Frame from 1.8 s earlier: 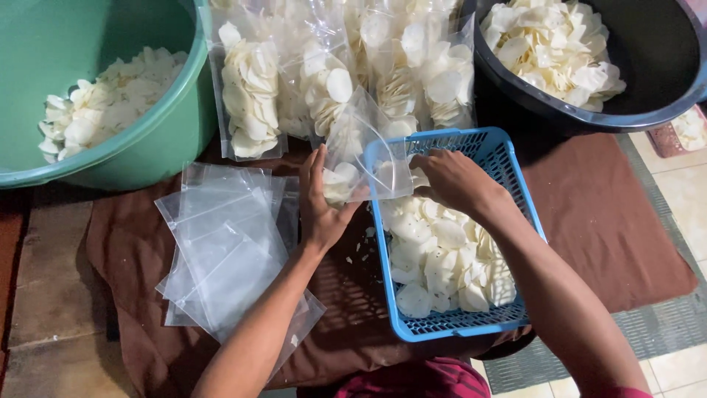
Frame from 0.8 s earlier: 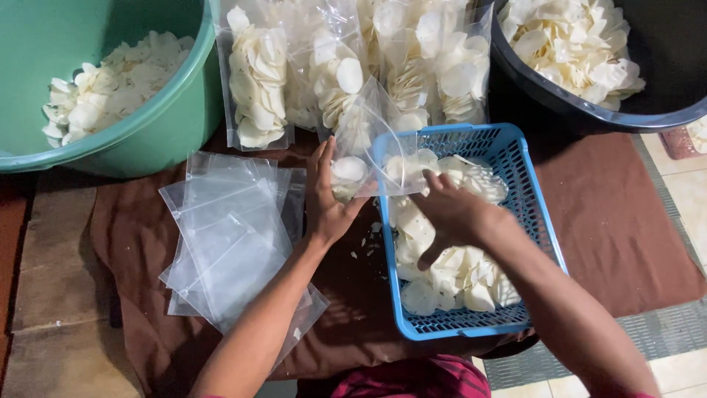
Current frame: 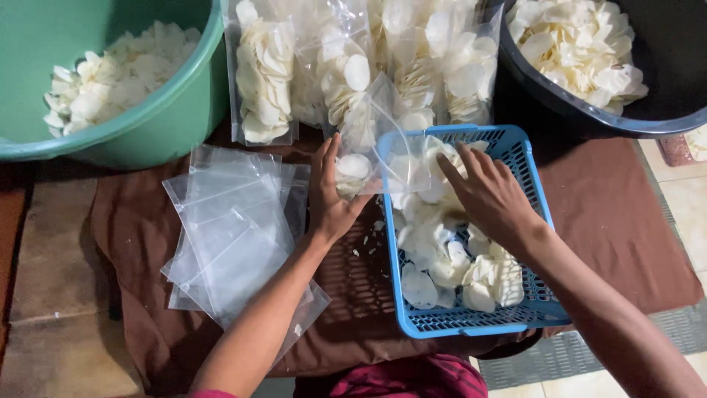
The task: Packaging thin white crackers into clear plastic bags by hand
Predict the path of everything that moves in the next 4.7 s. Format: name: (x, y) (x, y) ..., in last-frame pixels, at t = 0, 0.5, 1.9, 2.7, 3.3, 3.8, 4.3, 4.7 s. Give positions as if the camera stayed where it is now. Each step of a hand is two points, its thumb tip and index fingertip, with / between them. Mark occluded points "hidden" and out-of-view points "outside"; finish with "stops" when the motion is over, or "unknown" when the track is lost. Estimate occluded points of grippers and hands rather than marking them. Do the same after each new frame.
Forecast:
right hand: (454, 212)/(443, 154) (444, 136)/(450, 141) (435, 110)/(449, 130) (472, 90)/(478, 88) (436, 133)/(437, 128) (432, 143)/(431, 144) (427, 124)/(398, 125) (441, 170)/(439, 146)

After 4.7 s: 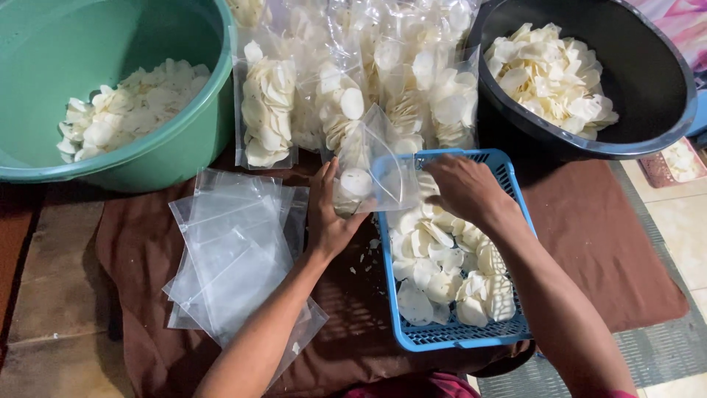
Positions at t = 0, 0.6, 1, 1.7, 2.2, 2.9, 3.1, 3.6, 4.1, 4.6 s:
clear plastic zip bag with crackers: (370, 168) (369, 168) (354, 172) (367, 177) (345, 164) (370, 174) stops
left hand: (375, 203)/(338, 157) (375, 204)/(338, 157) (374, 203)/(321, 157) (375, 214)/(340, 165) (361, 201)/(326, 159) (379, 212)/(343, 158) (375, 209)/(342, 160) stops
right hand: (432, 193)/(429, 171) (437, 130)/(446, 97) (432, 151)/(419, 127) (387, 193)/(388, 194) (418, 151)/(418, 134) (416, 176)/(422, 176) (434, 131)/(430, 128) (428, 144)/(424, 143) (409, 186)/(413, 185) (420, 146)/(427, 157)

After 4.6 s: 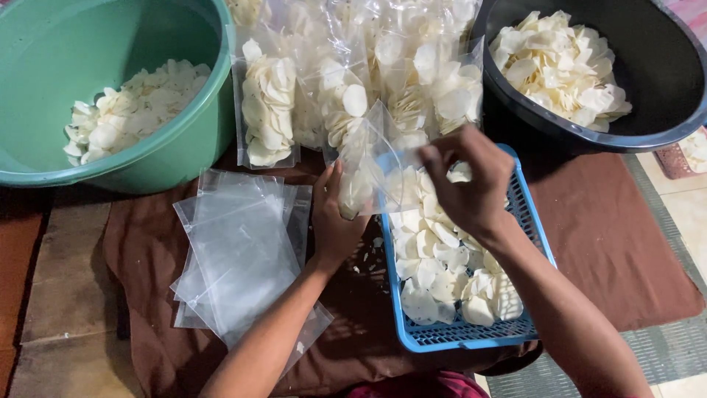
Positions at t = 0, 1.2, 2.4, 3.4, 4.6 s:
thin white cracker: hidden hidden (357, 342) (382, 229) hidden
right hand: (421, 142)/(428, 154) (417, 162)/(425, 168) (417, 157)/(429, 164) (391, 274)/(385, 247) (449, 185)/(456, 184)

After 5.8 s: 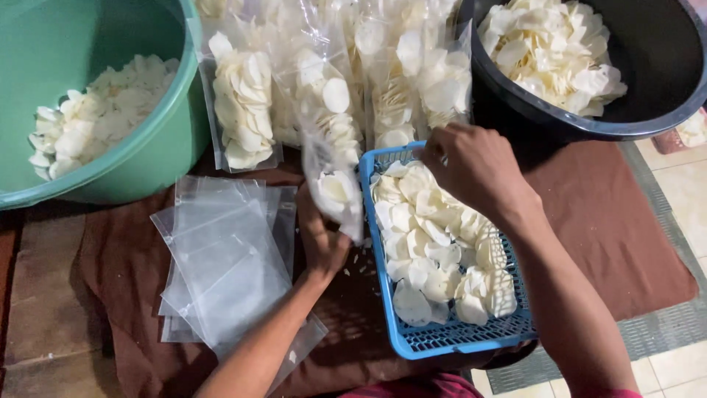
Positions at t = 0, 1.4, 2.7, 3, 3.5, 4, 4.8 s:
clear plastic zip bag with crackers: (334, 182) (332, 183) (363, 186) (362, 174) (358, 173) (359, 176) (334, 177)
right hand: (425, 154)/(438, 152) (408, 141)/(426, 170) (393, 159)/(420, 174) (424, 171)/(425, 164) (418, 190)/(419, 185) (431, 130)/(437, 155) (415, 144)/(434, 154)

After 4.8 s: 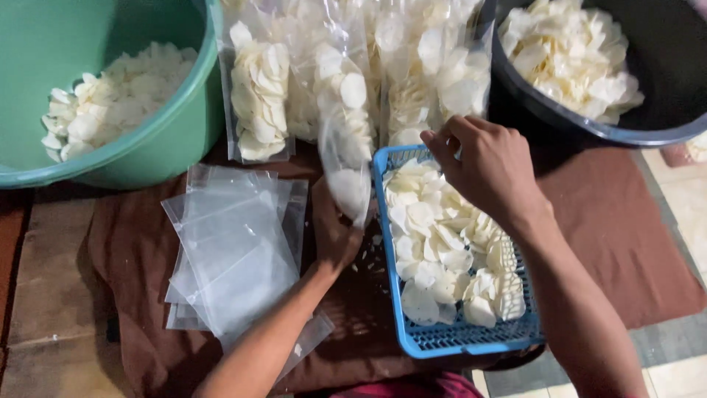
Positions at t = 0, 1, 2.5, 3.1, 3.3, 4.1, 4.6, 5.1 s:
clear plastic zip bag with crackers: (346, 171) (365, 168) (366, 175) (365, 171) (370, 168) (375, 172) (375, 172) (375, 167)
left hand: (363, 207)/(335, 169) (382, 210)/(343, 164) (381, 200)/(339, 164) stops
right hand: (430, 141)/(448, 153) (428, 202)/(429, 167) (441, 150)/(447, 115) (424, 145)/(424, 139) (426, 170)/(428, 168) (451, 138)/(458, 150) (420, 154)/(426, 167) (421, 170)/(425, 170)

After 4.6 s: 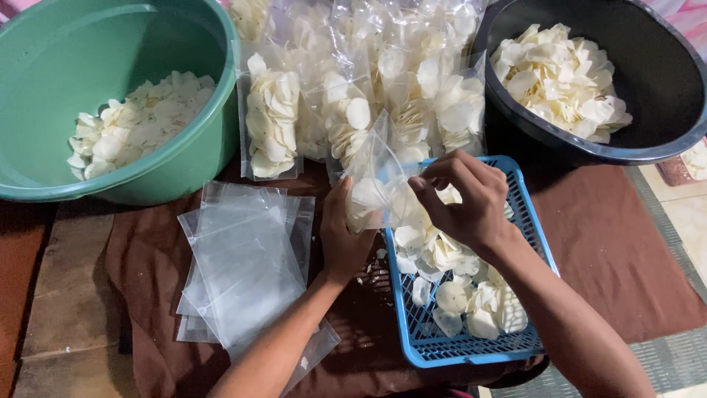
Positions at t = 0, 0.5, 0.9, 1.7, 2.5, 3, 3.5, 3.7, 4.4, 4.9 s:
right hand: (420, 166)/(425, 179) (422, 183)/(426, 182) (442, 137)/(445, 147) (424, 172)/(427, 169) (441, 140)/(439, 136) (428, 158)/(424, 160) (419, 191)/(430, 196) (423, 183)/(433, 188) (420, 192)/(422, 182) (434, 158)/(442, 159)

